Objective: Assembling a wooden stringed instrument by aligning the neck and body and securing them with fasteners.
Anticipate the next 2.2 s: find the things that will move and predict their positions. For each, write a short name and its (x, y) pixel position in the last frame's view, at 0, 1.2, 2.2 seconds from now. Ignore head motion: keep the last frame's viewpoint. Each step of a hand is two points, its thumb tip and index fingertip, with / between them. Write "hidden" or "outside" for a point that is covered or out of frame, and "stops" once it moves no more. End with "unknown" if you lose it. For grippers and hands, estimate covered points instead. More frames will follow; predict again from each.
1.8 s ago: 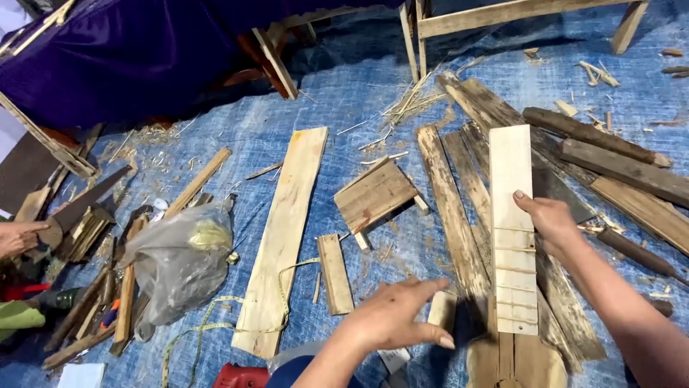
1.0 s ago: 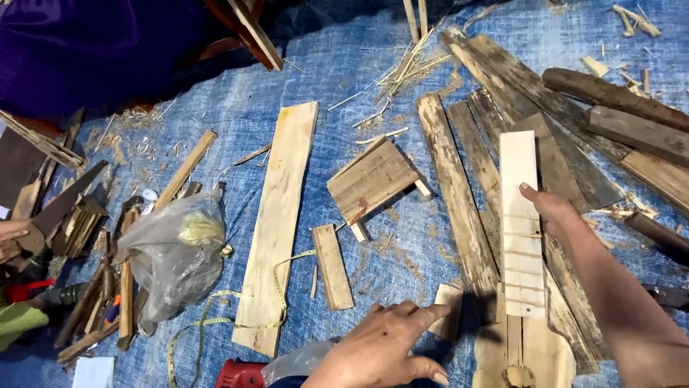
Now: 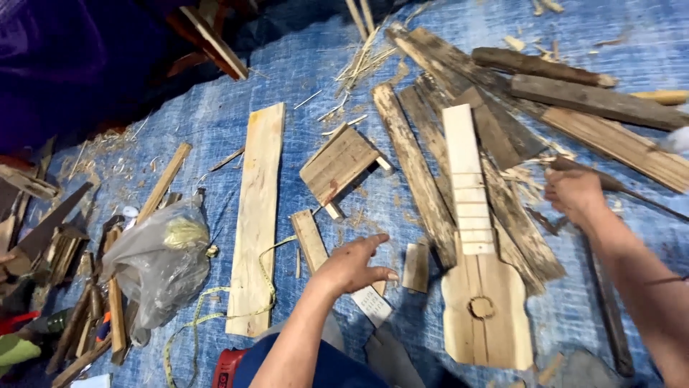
small clear plastic bag of nails: (285, 334) (285, 334) (305, 336)
left hand: (392, 280)/(384, 237) (258, 347)/(243, 326) (281, 358)/(271, 356)
right hand: (548, 170)/(545, 183) (526, 242)/(526, 237) (516, 246)/(520, 245)

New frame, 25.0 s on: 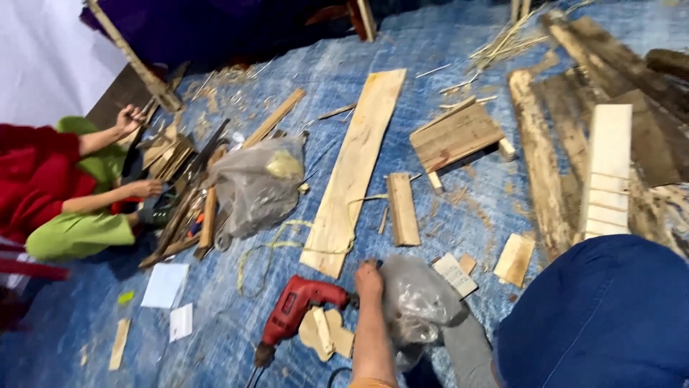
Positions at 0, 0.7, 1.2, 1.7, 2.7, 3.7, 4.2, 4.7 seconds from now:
small clear plastic bag of nails: (418, 302) (415, 306) (415, 306) (415, 306) (427, 308) (407, 298) (457, 266) (486, 267)
small metal nails: hidden hidden hidden (544, 249) (532, 262) (536, 272) hidden hidden
left hand: (373, 264)/(378, 264) (377, 245)/(378, 245) (476, 176)/(482, 163) (540, 256)/(540, 234) (422, 328)/(427, 272) (396, 261)/(409, 253) (413, 244)/(435, 230) (444, 240)/(455, 230)

